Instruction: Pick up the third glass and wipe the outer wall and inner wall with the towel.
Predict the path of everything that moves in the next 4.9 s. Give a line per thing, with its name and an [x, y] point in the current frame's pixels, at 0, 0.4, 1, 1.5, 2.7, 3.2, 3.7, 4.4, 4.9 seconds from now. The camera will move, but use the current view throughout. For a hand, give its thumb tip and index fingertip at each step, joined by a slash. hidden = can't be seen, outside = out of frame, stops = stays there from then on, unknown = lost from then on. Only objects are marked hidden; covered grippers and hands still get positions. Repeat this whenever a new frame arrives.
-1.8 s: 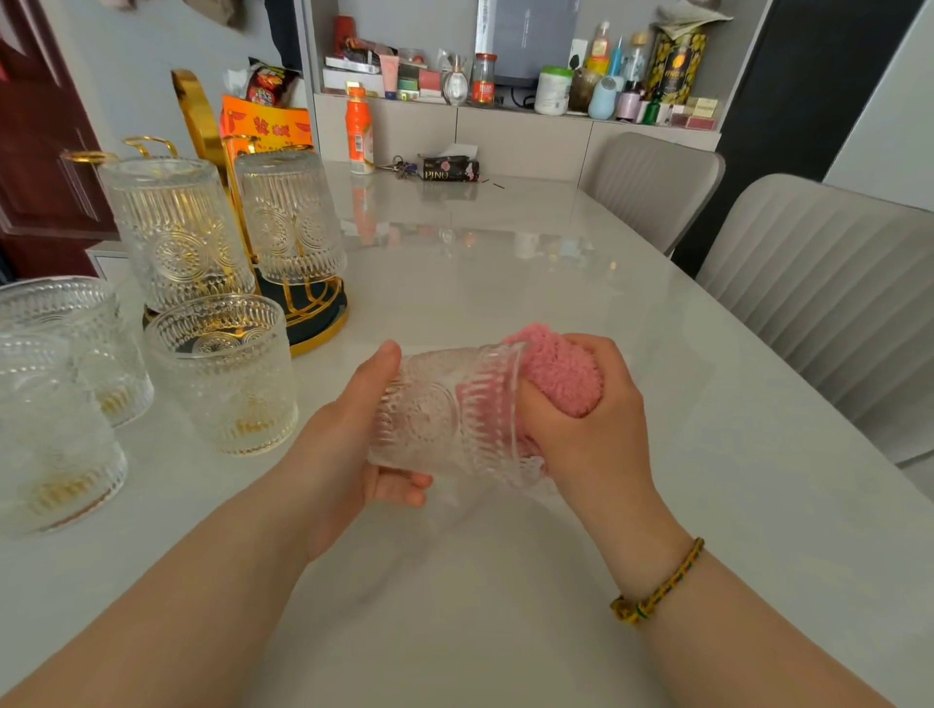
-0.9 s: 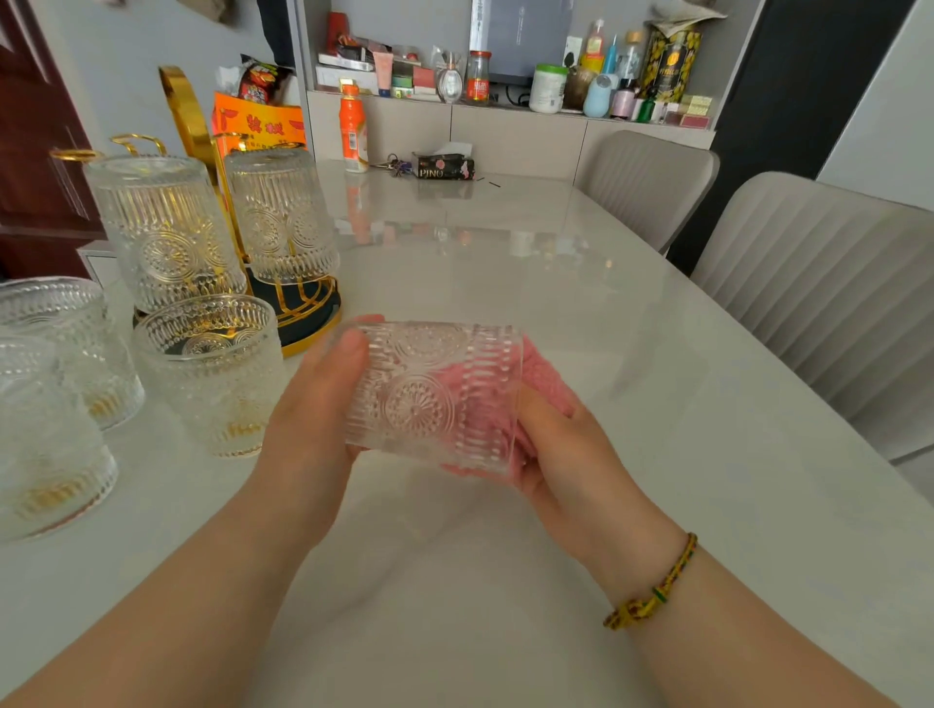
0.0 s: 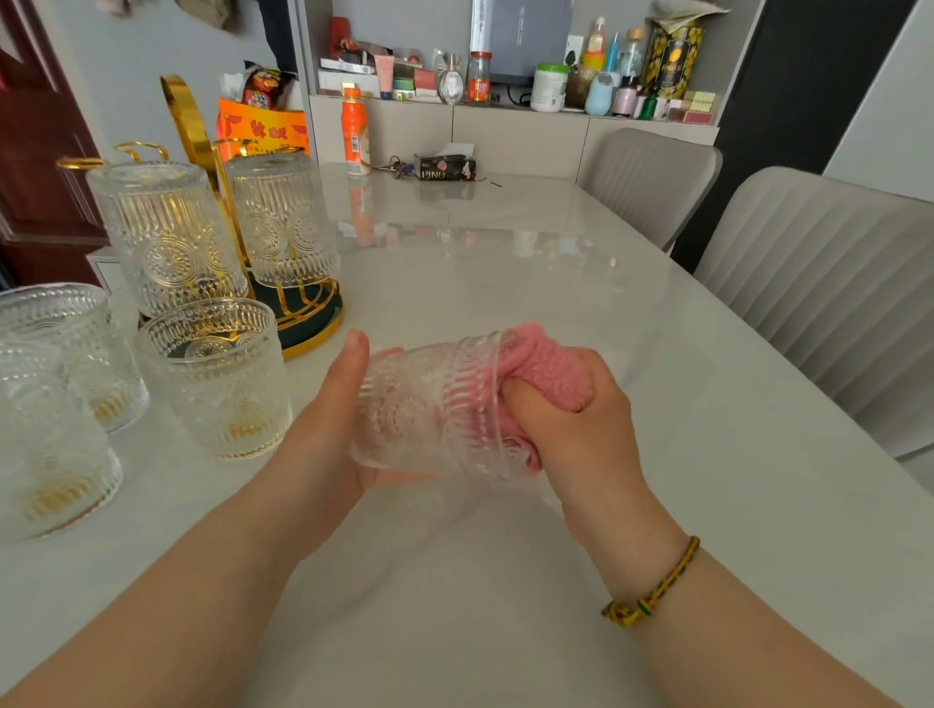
clear embossed glass tumbler: [435, 410] [437, 393] [447, 404] [443, 400] [448, 351] [353, 307] [351, 316] [383, 327] [377, 328]
pink towel: [534, 382] [520, 378] [530, 376] [541, 363] [513, 445] [490, 428] [474, 449] [491, 449] [500, 441]
left hand: [366, 336]/[436, 347] [375, 322]/[422, 336] [401, 339]/[441, 364] [381, 349]/[461, 380] [425, 392]/[423, 326] [403, 386]/[406, 327] [436, 370]/[399, 312] [469, 407]/[397, 330] [445, 396]/[388, 324]
right hand: [492, 373]/[526, 358] [484, 366]/[481, 361] [491, 364]/[504, 349] [501, 363]/[539, 340] [546, 338]/[465, 366] [487, 404]/[485, 344] [484, 400]/[482, 396] [473, 417]/[439, 375] [488, 413]/[458, 383]

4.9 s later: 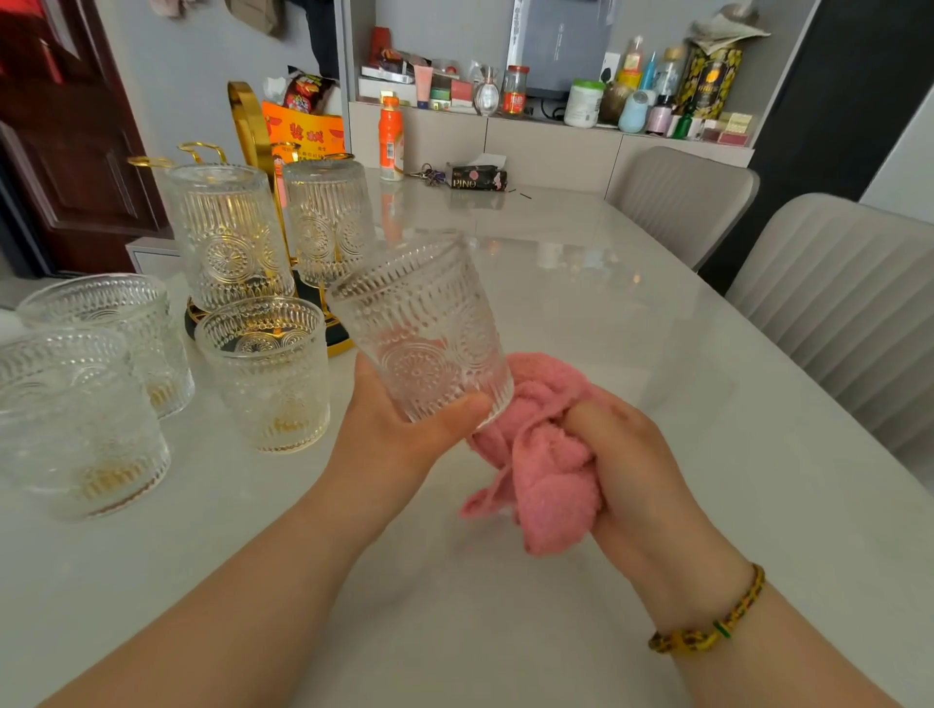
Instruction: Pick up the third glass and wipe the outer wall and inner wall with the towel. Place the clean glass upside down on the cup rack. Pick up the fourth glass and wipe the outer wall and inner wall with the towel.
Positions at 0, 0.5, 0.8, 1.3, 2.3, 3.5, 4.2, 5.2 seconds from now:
clear embossed glass tumbler: [426, 334] [429, 328] [429, 335] [467, 354] outside hidden [338, 183] [338, 183]
clear embossed glass tumbler: [269, 375] [269, 375] [269, 375] [269, 375] [269, 375] [269, 375] [269, 375] [352, 347]
pink towel: [540, 453] [537, 464] [505, 495] [544, 436] [499, 379] [465, 363] [460, 415] [499, 407]
left hand: [493, 405]/[432, 330] [500, 394]/[451, 324] [484, 390]/[446, 334] [501, 419]/[427, 345] outside [366, 173]/[343, 142] [237, 348]/[198, 269] [408, 368]/[368, 331]
right hand: [529, 424]/[501, 392] [522, 427]/[501, 407] [489, 463]/[460, 451] [534, 409]/[538, 368] [512, 358]/[500, 340] [483, 316]/[452, 319] [477, 369]/[463, 353] [504, 358]/[503, 340]

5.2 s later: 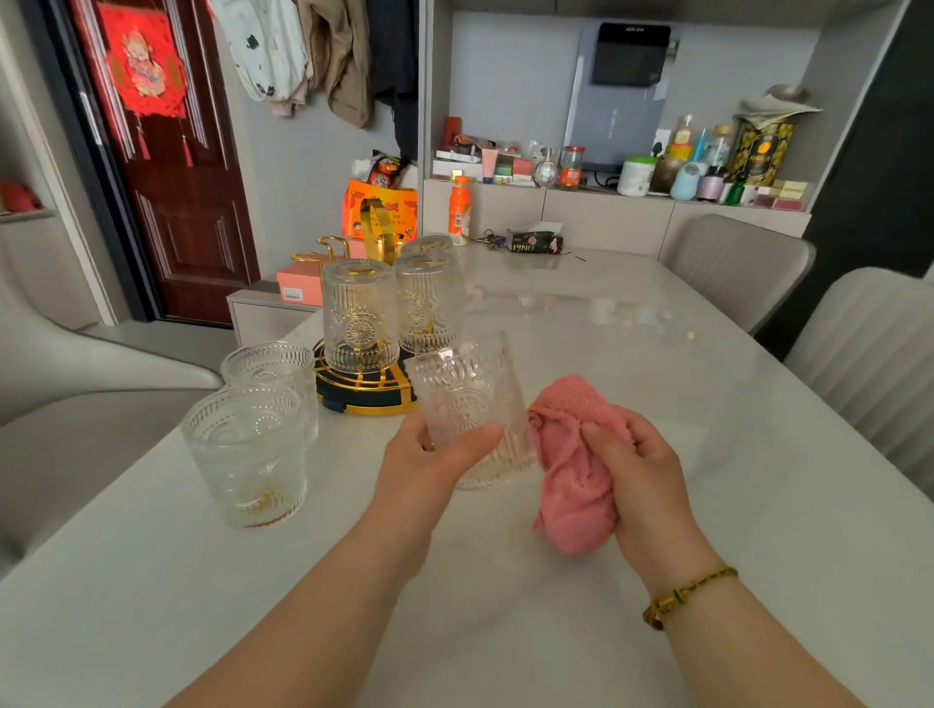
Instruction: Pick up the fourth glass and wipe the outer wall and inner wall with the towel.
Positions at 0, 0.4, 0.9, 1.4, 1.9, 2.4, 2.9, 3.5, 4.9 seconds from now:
clear embossed glass tumbler: [471, 412] [510, 421] [519, 431] [508, 423] [511, 430] [524, 427] [540, 432] [547, 443] [534, 419]
pink towel: [576, 463] [579, 464] [584, 477] [565, 512] [576, 516] [586, 510] [594, 506] [600, 479] [580, 517]
left hand: [510, 429]/[478, 398] [535, 431]/[542, 412] [549, 450]/[540, 430] [509, 425]/[527, 419] [506, 428]/[533, 421] [537, 431]/[551, 422] [541, 433]/[565, 420] [583, 484]/[574, 446] [526, 435]/[556, 429]
right hand: [580, 422]/[582, 408] [559, 470]/[561, 406] [577, 454]/[568, 401] [558, 469]/[536, 435] [558, 457]/[555, 442] [573, 446]/[576, 422] [591, 441]/[590, 415] [594, 447]/[594, 394] [576, 451]/[574, 426]

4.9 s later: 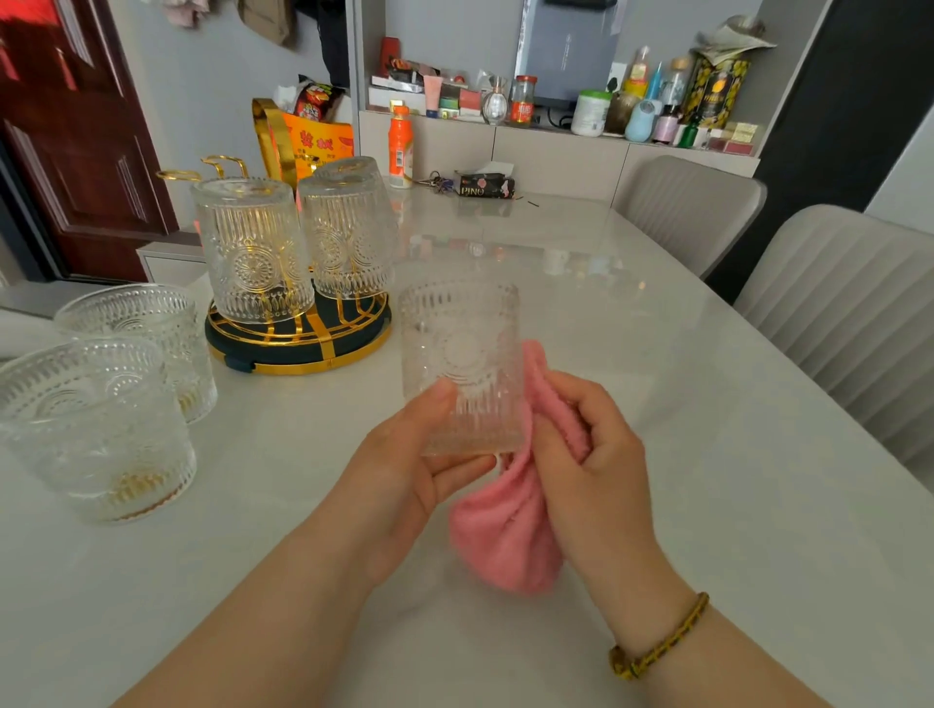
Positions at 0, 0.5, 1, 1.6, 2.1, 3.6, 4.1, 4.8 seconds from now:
clear embossed glass tumbler: [463, 366] [473, 370] [465, 369] [466, 380] [452, 369] [473, 355] [513, 389] [470, 371]
pink towel: [521, 482] [531, 455] [519, 440] [526, 447] [515, 474] [523, 446] [587, 434] [534, 473]
left hand: [455, 388]/[494, 379] [483, 389]/[520, 390] [456, 375]/[485, 381] [465, 383]/[498, 382] [452, 368]/[486, 369] [466, 369]/[459, 368] [523, 453]/[537, 404] [486, 410]/[485, 383]
right hand: [518, 403]/[514, 374] [527, 387]/[538, 332] [506, 409]/[536, 336] [520, 408]/[512, 375] [507, 399]/[519, 381] [516, 410]/[550, 366] [571, 355]/[602, 345] [525, 405]/[545, 390]

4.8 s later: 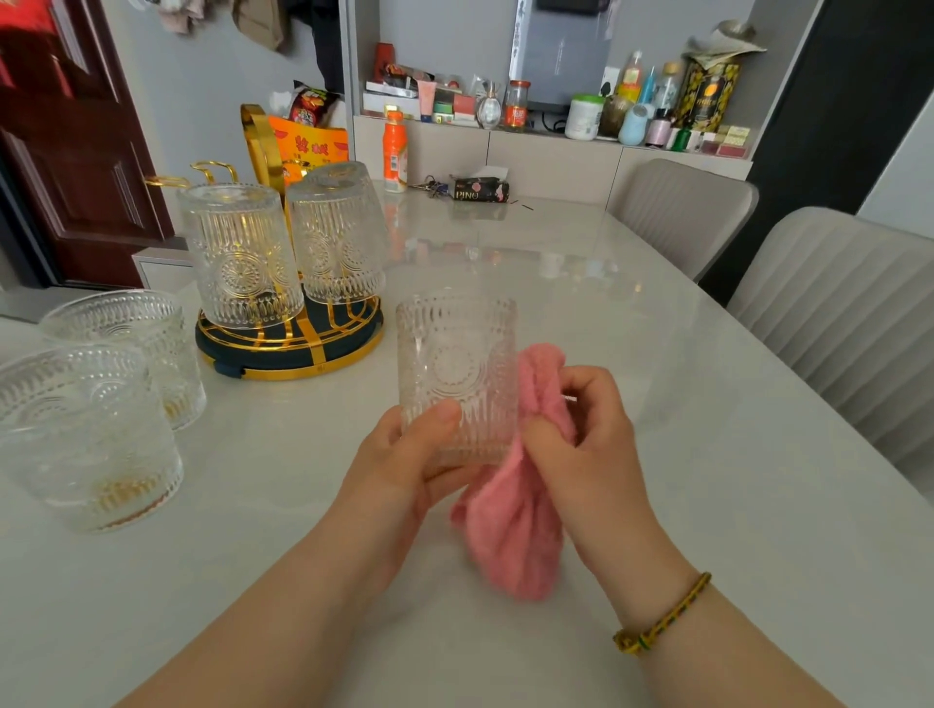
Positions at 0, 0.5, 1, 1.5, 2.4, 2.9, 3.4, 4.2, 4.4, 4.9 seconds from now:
clear embossed glass tumbler: [457, 377] [479, 384] [470, 394] [463, 376] [474, 383] [494, 401] [475, 409] [444, 396] [431, 387] [496, 455]
pink towel: [521, 479] [543, 457] [523, 456] [528, 473] [536, 440] [571, 429] [579, 437] [551, 404] [533, 384] [510, 456]
left hand: [471, 416]/[474, 388] [462, 415]/[494, 386] [505, 408]/[498, 410] [460, 415]/[500, 391] [466, 416]/[499, 396] [474, 430]/[496, 403] [466, 422]/[457, 382] [415, 379]/[465, 378] [399, 369]/[451, 373] [457, 429]/[499, 439]
right hand: [513, 410]/[532, 395] [537, 390]/[563, 375] [514, 413]/[533, 383] [511, 402]/[537, 392] [532, 407]/[541, 373] [579, 364]/[599, 351] [556, 372]/[568, 357] [567, 366]/[588, 325] [547, 393]/[570, 359] [541, 402]/[515, 418]

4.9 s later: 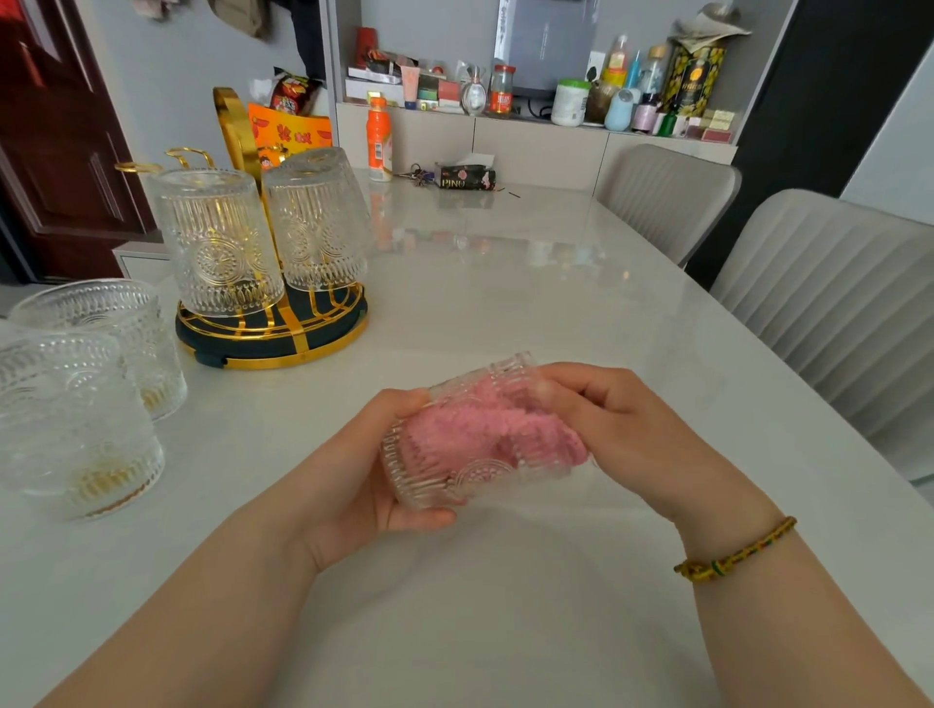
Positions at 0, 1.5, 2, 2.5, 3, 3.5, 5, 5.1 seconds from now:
clear embossed glass tumbler: [474, 434] [453, 425] [449, 402] [472, 406] [481, 400] [463, 398] [453, 393] [444, 386]
pink towel: [489, 435] [472, 423] [482, 403] [490, 400] [493, 402] [485, 394] [477, 391] [485, 382]
left hand: [435, 409]/[479, 419] [426, 400]/[468, 405] [458, 391]/[468, 385] [462, 454]/[464, 351] [495, 466]/[435, 315] [464, 415]/[481, 378] [408, 366]/[455, 381] [391, 357]/[439, 369]
right hand: [519, 380]/[494, 397] [443, 461]/[461, 439] [438, 453]/[457, 412] [466, 417]/[496, 403] [519, 372]/[486, 385] [452, 424]/[477, 400] [494, 443]/[486, 388] [539, 413]/[509, 361]

